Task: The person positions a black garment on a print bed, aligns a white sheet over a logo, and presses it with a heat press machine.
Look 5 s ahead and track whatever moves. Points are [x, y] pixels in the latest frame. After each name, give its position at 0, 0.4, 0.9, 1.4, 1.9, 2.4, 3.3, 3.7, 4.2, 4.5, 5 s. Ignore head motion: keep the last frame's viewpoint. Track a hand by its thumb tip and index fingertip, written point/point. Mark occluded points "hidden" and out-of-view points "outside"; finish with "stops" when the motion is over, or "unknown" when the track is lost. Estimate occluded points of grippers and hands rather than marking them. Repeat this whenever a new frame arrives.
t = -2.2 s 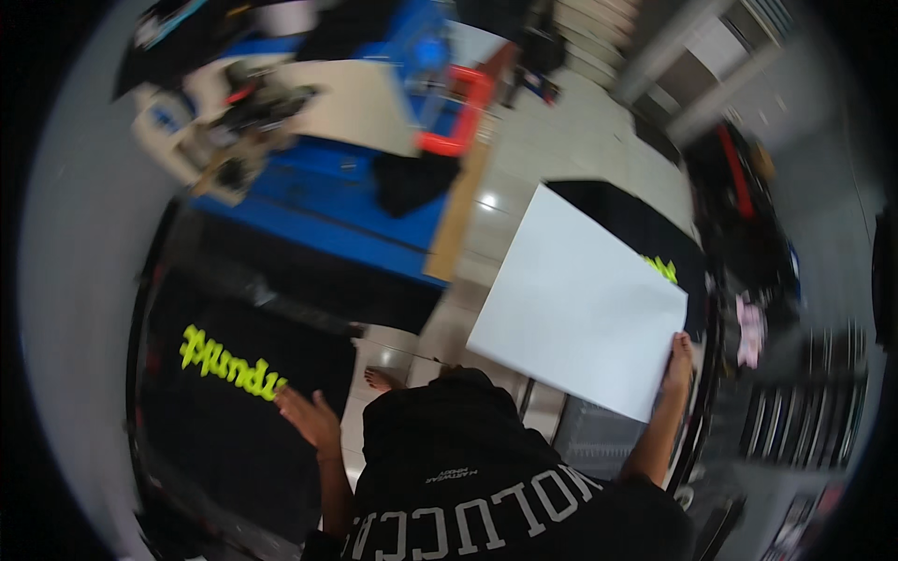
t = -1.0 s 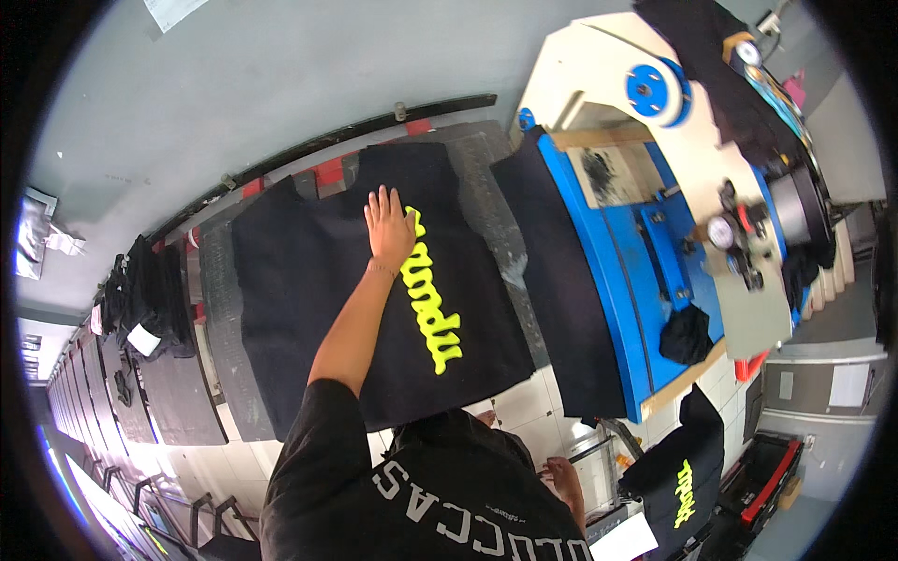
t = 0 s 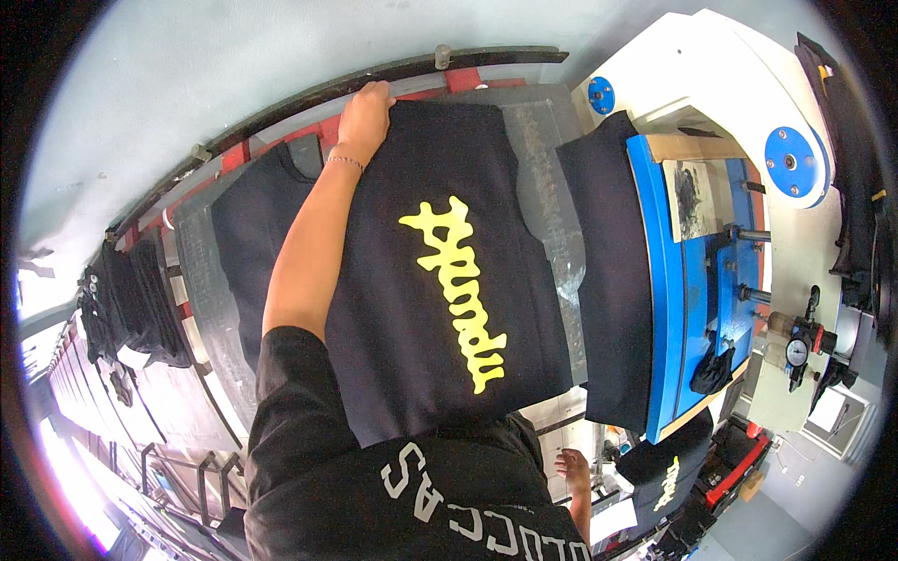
left hand: [391, 99]/[384, 96] [473, 210]/[452, 168] [504, 377]/[481, 343] [546, 394]/[518, 369] [542, 398]/[529, 374] [523, 388]/[516, 375] [567, 394]/[551, 356] [531, 362]/[510, 330] [553, 387]/[554, 344] [538, 322]/[525, 278] [577, 425]/[586, 393]
right hand: [566, 453]/[563, 450] [560, 447]/[557, 447] [575, 432]/[572, 432] [600, 421]/[598, 420] [591, 425]/[588, 428] [586, 429]/[584, 432] [588, 431]/[584, 431] [587, 430]/[584, 431] [585, 428]/[582, 430] [584, 462]/[581, 453] [758, 413]/[760, 410]

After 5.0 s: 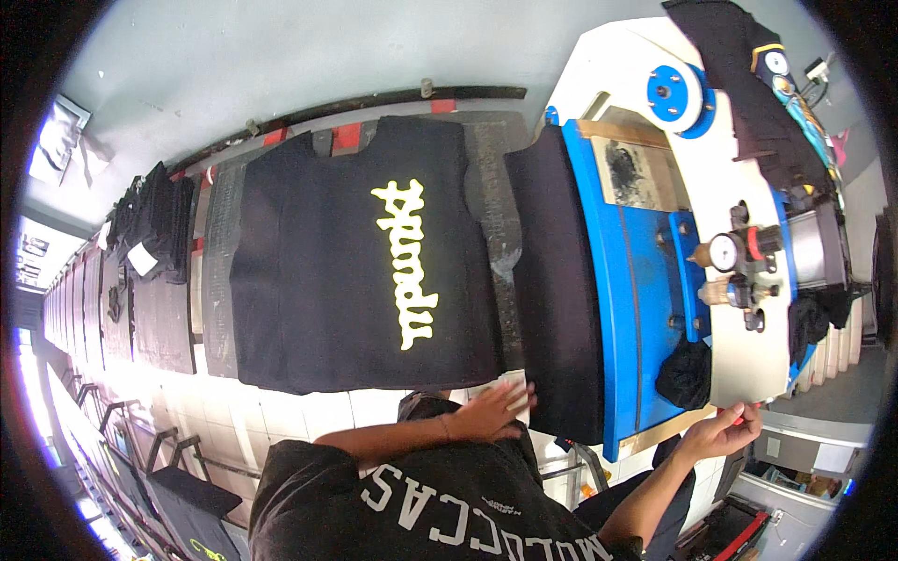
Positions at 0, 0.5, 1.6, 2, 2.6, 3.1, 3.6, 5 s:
black garment with neon logo: [557, 288] [557, 288] [568, 322] [583, 326] [557, 302] [523, 342] [323, 238] [283, 299]
white paper sheet: hidden hidden [620, 279] [620, 279] [620, 279] [633, 323] hidden [361, 261]
blue and cream heat press head with red handle: [716, 259] [711, 243] [725, 235] [729, 235] [737, 229] stops
left hand: [519, 434]/[532, 397] [491, 407]/[491, 377] [468, 369]/[475, 358] [473, 370]/[480, 361] [484, 376]/[490, 372] [334, 321]/[342, 311] [144, 170]/[156, 169] [249, 353]/[254, 361]
right hand: [741, 407]/[744, 406] [746, 399]/[731, 402] [732, 310]/[744, 308] [735, 310]/[751, 307] [657, 354]/[651, 358] [784, 339]/[778, 315] [548, 44]/[545, 53] [463, 364]/[465, 368]

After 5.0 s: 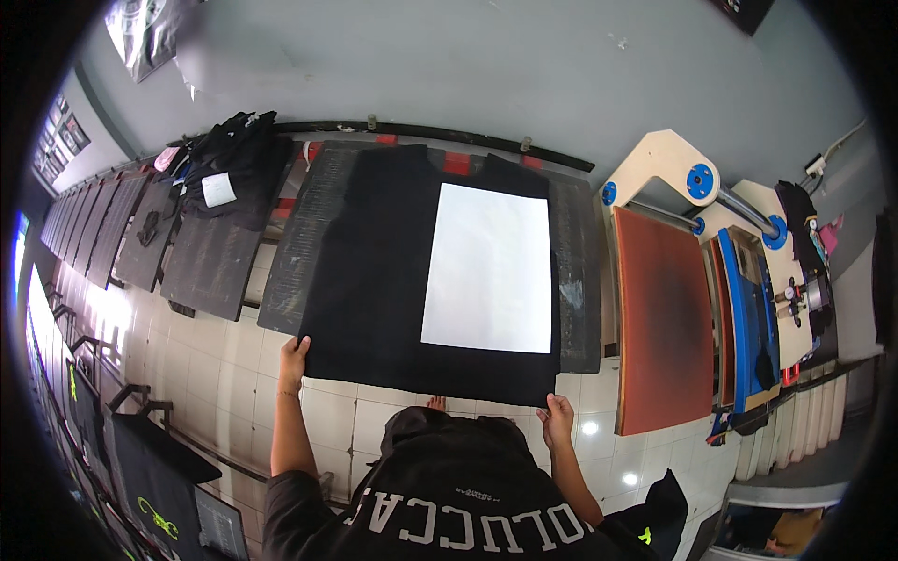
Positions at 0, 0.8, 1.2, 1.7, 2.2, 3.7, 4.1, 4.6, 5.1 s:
black garment with neon logo: [414, 280] [658, 340] stops
white paper sheet: [490, 269] [569, 304] stops
left hand: [308, 338]/[310, 349] [610, 384]/[607, 384] [617, 518]/[616, 516] [610, 539]/[619, 537] [621, 549]/[629, 548] [650, 560]/[652, 559] [669, 516]/[670, 512] [652, 529]/[657, 531] [682, 533]/[693, 532]
right hand: [551, 396]/[550, 400] [611, 529]/[609, 531] [586, 544]/[585, 543] [595, 539]/[588, 537] [609, 549]/[606, 544] [623, 549]/[615, 551] [651, 553]/[643, 549] [650, 555]/[644, 549] [673, 539]/[680, 541]

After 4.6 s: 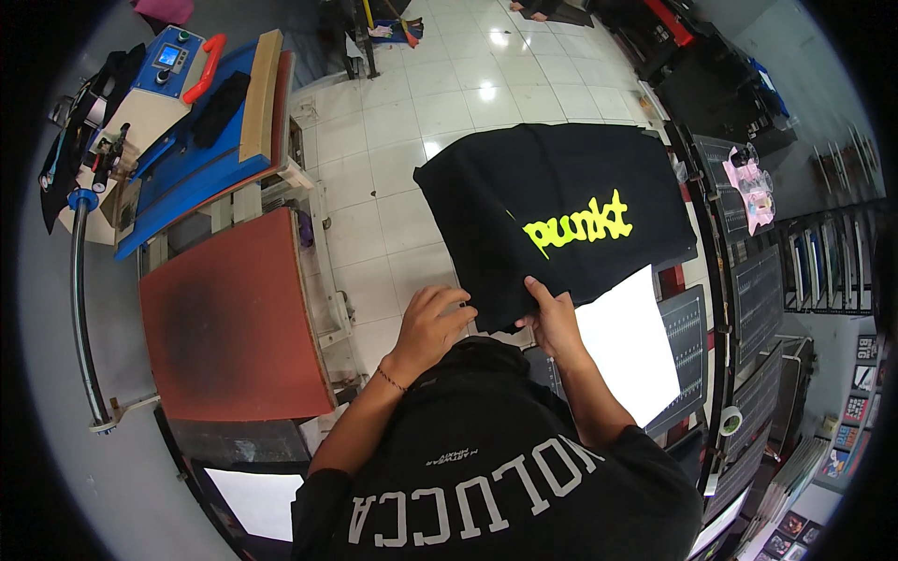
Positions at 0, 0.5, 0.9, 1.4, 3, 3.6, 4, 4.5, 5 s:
white paper sheet: [627, 348] [627, 348] [627, 348] [627, 348] [627, 348] [627, 348] [608, 353] [611, 349] [543, 316]
black garment with neon logo: [558, 217] [550, 214] [518, 178] [126, 302] [236, 342] [241, 325] stops
left hand: [466, 319]/[470, 309] [470, 273]/[468, 250] [402, 223]/[397, 209] unknown
right hand: [527, 280]/[517, 284] [483, 290]/[488, 274] [662, 199]/[710, 155] unknown

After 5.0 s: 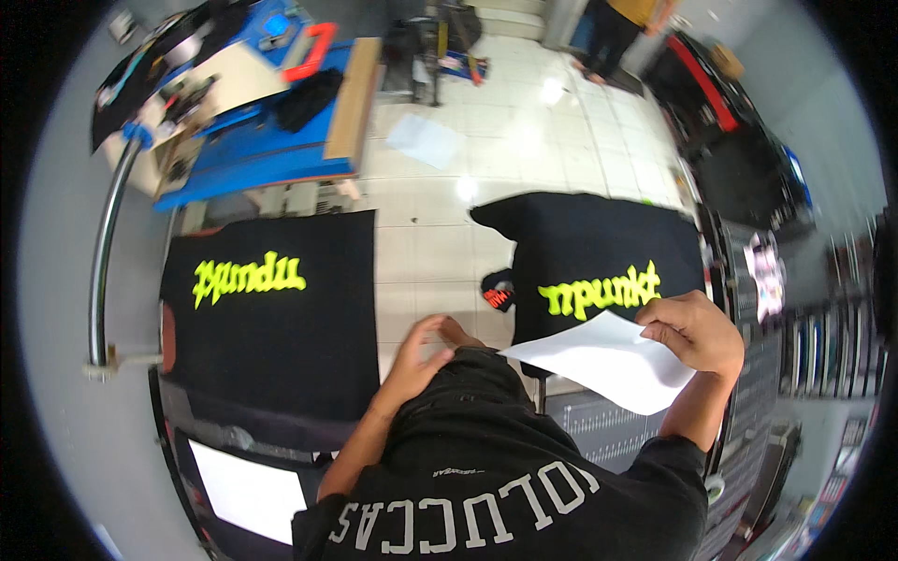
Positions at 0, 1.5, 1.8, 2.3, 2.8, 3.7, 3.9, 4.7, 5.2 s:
white paper sheet: [606, 359] [255, 272] [247, 250] hidden hidden hidden hidden hidden hidden
blue and cream heat press head with red handle: [239, 91] [242, 84] [232, 87] [238, 84] [238, 85] [256, 45] stops
left hand: [450, 352]/[444, 320] [226, 321]/[228, 337] [209, 304]/[200, 317] [319, 86]/[274, 83] [317, 87]/[267, 87] [408, 17]/[406, 19] [398, 0]/[394, 1] [437, 105]/[430, 109] [436, 123]/[429, 126]
right hand: [647, 331]/[648, 327] [298, 85]/[312, 67] [296, 88]/[298, 72] [332, 28]/[316, 8] [324, 34]/[308, 11] [423, 29]/[417, 32] [447, 42]/[444, 46] [468, 106]/[474, 106] [463, 110]/[468, 110]

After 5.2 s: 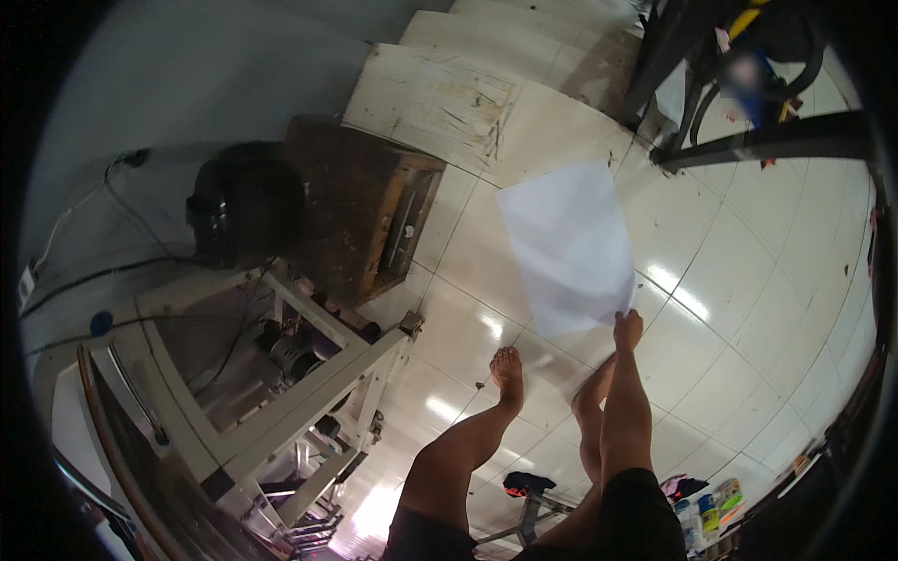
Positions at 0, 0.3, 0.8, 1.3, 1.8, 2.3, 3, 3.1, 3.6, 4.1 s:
white paper sheet: [568, 248] [550, 293] hidden [171, 503] [181, 533] [183, 519] outside stops
white paper sheet: [167, 520] [167, 520] [167, 520] [101, 461] [112, 495] hidden hidden hidden hidden hidden
left hand: [525, 358]/[513, 348] [187, 546]/[177, 515] [181, 552]/[200, 543] [225, 543]/[233, 540] outside outside/[232, 556] outside outside outside outside
right hand: [615, 313]/[626, 315] [526, 334]/[545, 301] outside [163, 519]/[130, 491] [165, 528]/[161, 513] [175, 513]/[166, 508] [186, 533]/[173, 519] [190, 553]/[183, 542] outside outside

